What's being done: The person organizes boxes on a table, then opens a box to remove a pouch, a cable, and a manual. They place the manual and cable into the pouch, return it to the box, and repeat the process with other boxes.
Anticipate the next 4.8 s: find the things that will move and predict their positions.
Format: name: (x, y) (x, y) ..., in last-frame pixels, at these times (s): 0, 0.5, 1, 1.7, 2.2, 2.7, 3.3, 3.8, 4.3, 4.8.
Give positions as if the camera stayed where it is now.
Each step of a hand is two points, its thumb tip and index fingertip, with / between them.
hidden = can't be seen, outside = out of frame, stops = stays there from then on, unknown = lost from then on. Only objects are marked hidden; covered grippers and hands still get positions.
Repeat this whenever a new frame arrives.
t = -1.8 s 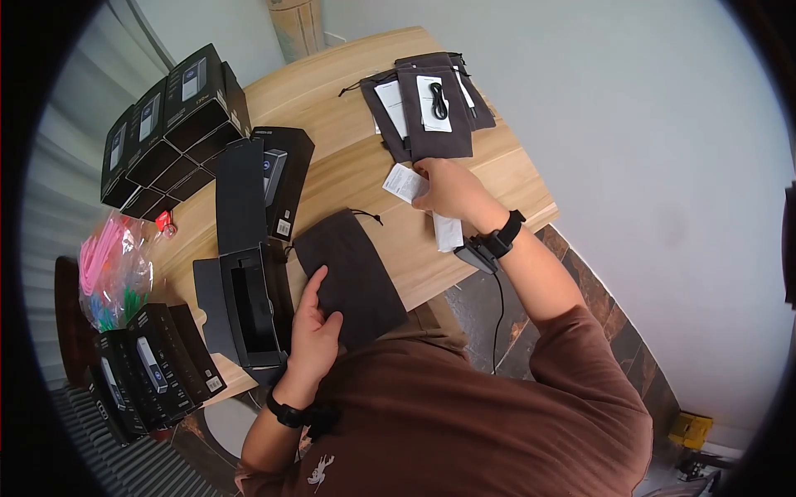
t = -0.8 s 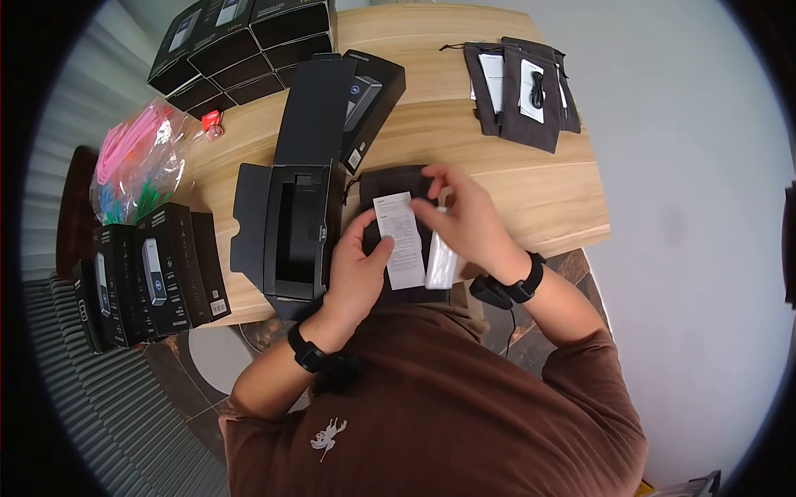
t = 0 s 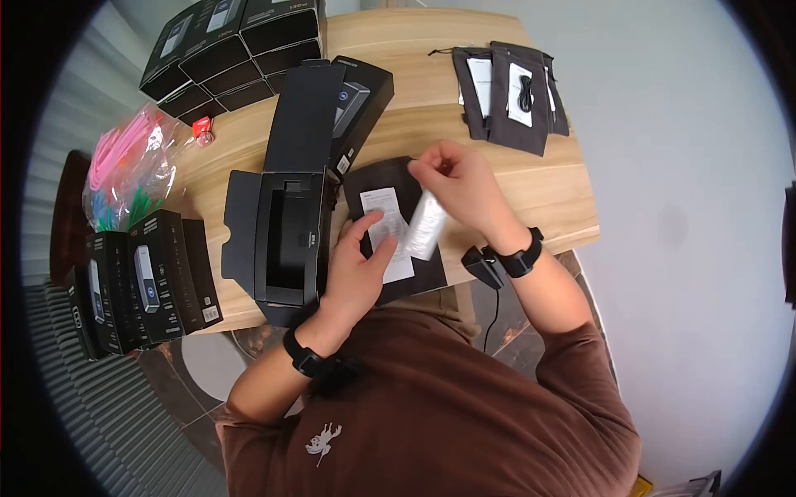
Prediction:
dark gray drawstring pouch: (393, 229) (417, 234) (593, 163) (528, 93) stops
white paper manual: (387, 234) (407, 236) (595, 189) (526, 91) stops
translucent white plastic bag: (425, 225) (486, 283) (615, 240) (550, 118) (487, 204) (393, 200) (389, 234) (388, 225) (387, 196) (401, 187)
coiled black cable: hidden hidden hidden hidden hidden hidden hidden (314, 237) (320, 203) (330, 182)
left hand: (390, 241)/(383, 217) (390, 252)/(399, 215) (425, 268)/(436, 230) (388, 282)/(396, 261) (443, 249)/(440, 194) (409, 241)/(382, 181) (380, 247)/(394, 210) (319, 242)/(351, 198) (306, 208)/(324, 201) (311, 182)/(318, 174)
right hand: (415, 168)/(421, 172) (434, 240)/(419, 235) (589, 186)/(580, 150) (541, 89)/(548, 82) (458, 124)/(451, 118) (379, 219)/(382, 169) (431, 233)/(427, 186) (448, 206)/(444, 136) (441, 187)/(445, 172) (469, 202)/(472, 203)

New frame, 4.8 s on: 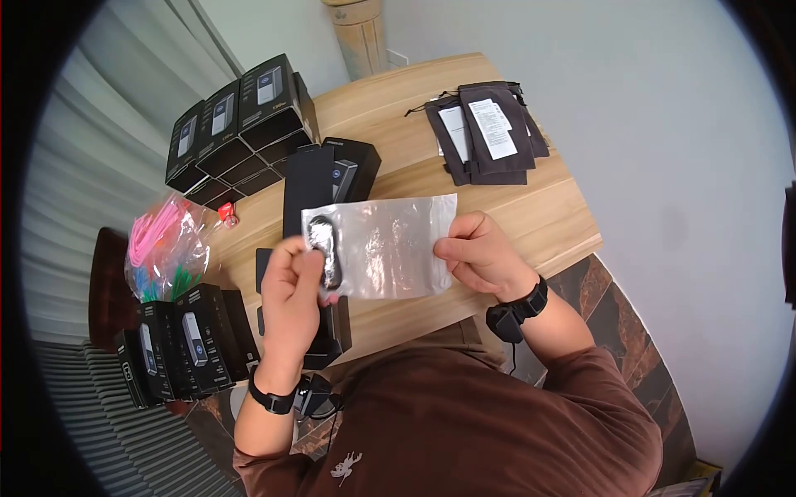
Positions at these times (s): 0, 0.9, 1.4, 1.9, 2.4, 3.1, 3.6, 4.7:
translucent white plastic bag: (379, 247) (407, 277) (401, 305) (407, 303) (406, 316) (409, 310) (420, 307) (429, 253)
coiled black cable: (325, 252) hidden hidden (376, 271) hidden hidden (402, 270) (378, 255)
left hand: (313, 254)/(319, 246) (394, 294)/(399, 291) (392, 297)/(399, 297) (396, 298)/(406, 297) (399, 301)/(409, 302) (407, 301)/(397, 309) (408, 306)/(410, 311) (367, 263)/(362, 262)
right hand: (436, 248)/(438, 248) (408, 287)/(410, 284) (394, 319)/(409, 300) (401, 306)/(411, 308) (412, 313)/(421, 317) (418, 313)/(426, 309) (421, 309)/(439, 309) (447, 260)/(427, 218)

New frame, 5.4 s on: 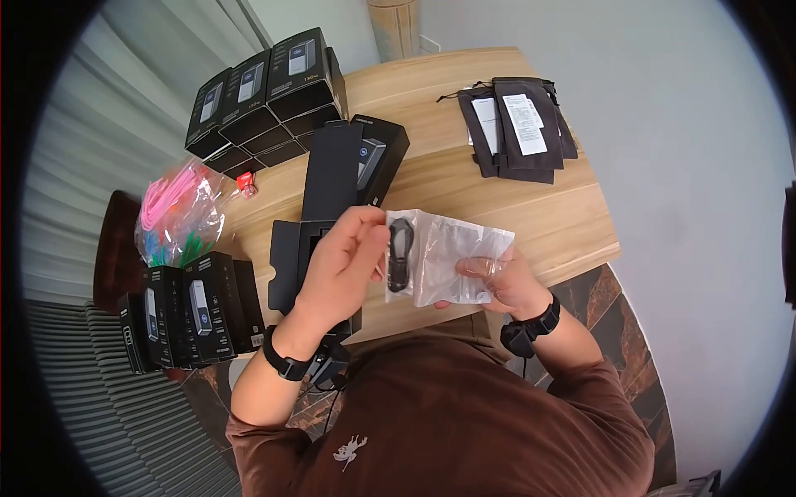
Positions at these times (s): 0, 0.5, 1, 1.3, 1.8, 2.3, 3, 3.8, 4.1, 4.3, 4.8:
translucent white plastic bag: (446, 257) (439, 257) (425, 239) (410, 238) (395, 222) (392, 227) (397, 255) stops
coiled black cable: (399, 255) (391, 254) (373, 234) (362, 231) (343, 221) (337, 224) (349, 265) (364, 261) (363, 266) stops
left hand: (380, 226)/(391, 232) (370, 226)/(378, 231) (365, 197)/(364, 200) (358, 197)/(358, 204) (328, 183)/(342, 191) (317, 193)/(333, 199) (339, 220)/(342, 242) (347, 230)/(351, 245) (350, 231)/(348, 246) (351, 231)/(348, 245) (358, 234)/(349, 243)
right hand: (460, 267)/(440, 232) (461, 266)/(437, 234) (448, 251)/(419, 218) (441, 250)/(414, 217) (439, 239)/(444, 216) (433, 246)/(407, 219) (439, 261)/(412, 241) (446, 258)/(422, 231) (445, 268)/(418, 250) (439, 260)/(417, 240) (434, 267)/(417, 243)

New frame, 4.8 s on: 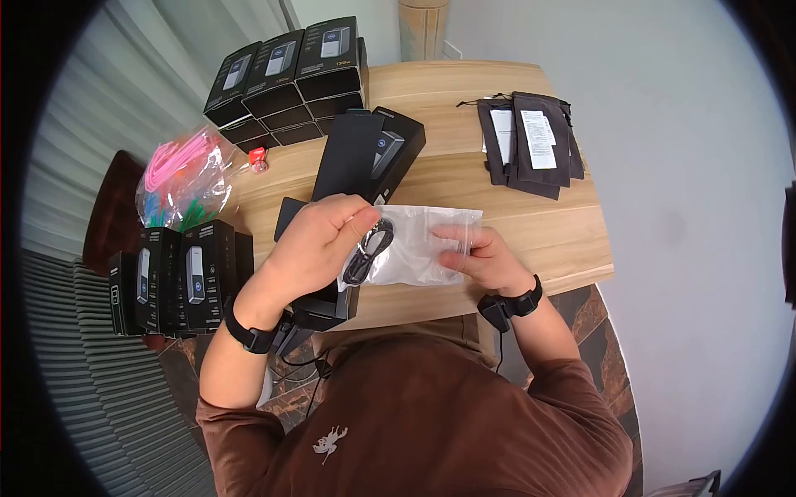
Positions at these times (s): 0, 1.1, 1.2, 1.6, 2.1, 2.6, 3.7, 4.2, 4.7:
translucent white plastic bag: (413, 245) (422, 205) (419, 199) (415, 204) (373, 170) (413, 185) (535, 126) stops
coiled black cable: (368, 251) (424, 220) (428, 215) (423, 219) (479, 207) (436, 222) (551, 140) stops
left hand: (376, 217)/(364, 226) (345, 197)/(372, 187) (343, 197)/(370, 190) (337, 198)/(371, 183) (330, 189)/(331, 168) (406, 250)/(399, 205) (266, 278)/(255, 275) (252, 281)/(249, 284) (297, 311)/(281, 276)
right hand: (440, 262)/(426, 236) (444, 261)/(450, 218) (445, 256)/(460, 207) (445, 251)/(452, 201) (501, 216)/(502, 202) (460, 218)/(459, 203) (553, 129)/(561, 124) (513, 162)/(510, 161) (344, 283)/(335, 264)

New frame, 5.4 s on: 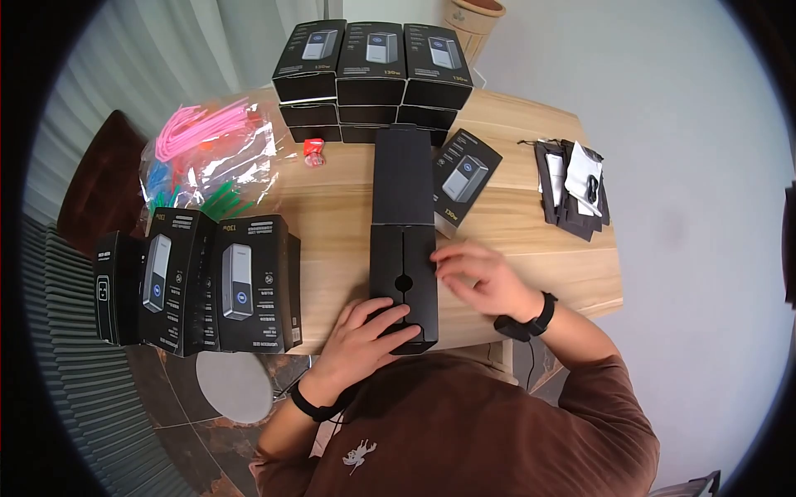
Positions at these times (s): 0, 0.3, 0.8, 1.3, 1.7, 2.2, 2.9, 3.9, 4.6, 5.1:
black printed box sleeve: (463, 178) (463, 178) (463, 178) (463, 178) (463, 178) (463, 178) (463, 178) (455, 176) (447, 183) (466, 196)
left hand: (392, 357)/(417, 331) (386, 372)/(405, 345) (394, 342)/(400, 332) (393, 334)/(388, 300) (388, 336)/(387, 310) (389, 335)/(390, 314) (394, 333)/(397, 325) (389, 326)/(390, 323) (408, 336)/(397, 283) (401, 332)/(402, 285)
right hand: (451, 281)/(444, 273) (453, 172)/(457, 149) (426, 132)/(427, 116) (411, 332)/(403, 318) (416, 330)/(407, 318) (420, 332)/(410, 320) (425, 337)/(420, 326) (466, 226)/(466, 213) (494, 162)/(489, 163) (514, 171)/(507, 172)

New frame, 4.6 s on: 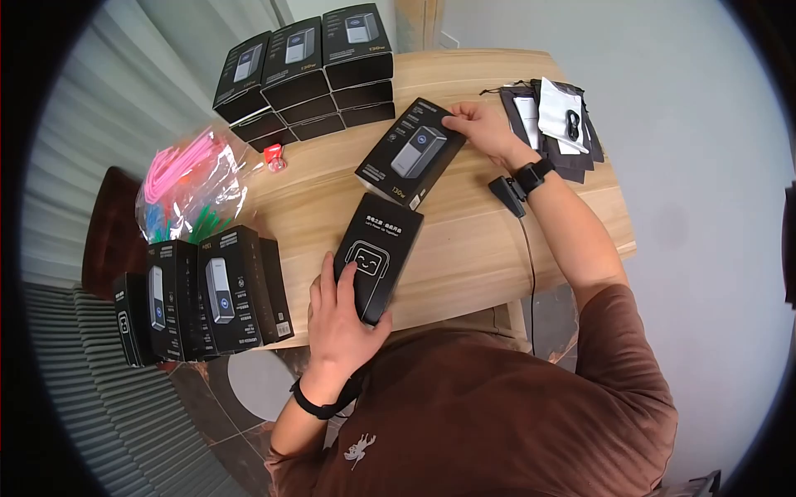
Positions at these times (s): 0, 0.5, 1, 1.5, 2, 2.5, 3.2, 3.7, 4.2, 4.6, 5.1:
black inner box with smiley lid: (373, 256) (374, 258) (372, 258) (242, 284) (103, 327) (129, 308) (140, 312) stops
black printed box sleeve: (413, 153) (431, 161) (439, 168) (446, 145) (373, 157) (245, 261) (212, 283) stops
left hand: (378, 316)/(352, 265) (368, 313)/(353, 266) (368, 317)/(349, 268) (276, 360)/(205, 333) (127, 367)/(100, 358) (148, 347)/(121, 333) (132, 353)/(114, 346) (146, 374)/(143, 359) (160, 361)/(158, 342) (152, 355)/(158, 333) (150, 352)/(157, 332)
right hand: (445, 119)/(442, 122) (464, 123)/(458, 127) (472, 129)/(467, 125) (488, 117)/(484, 118) (416, 113)/(410, 114) (249, 192)/(245, 193) (209, 218)/(208, 196) (238, 212)/(228, 199) (289, 282)/(279, 271) (274, 307)/(262, 277) (274, 306)/(263, 272)

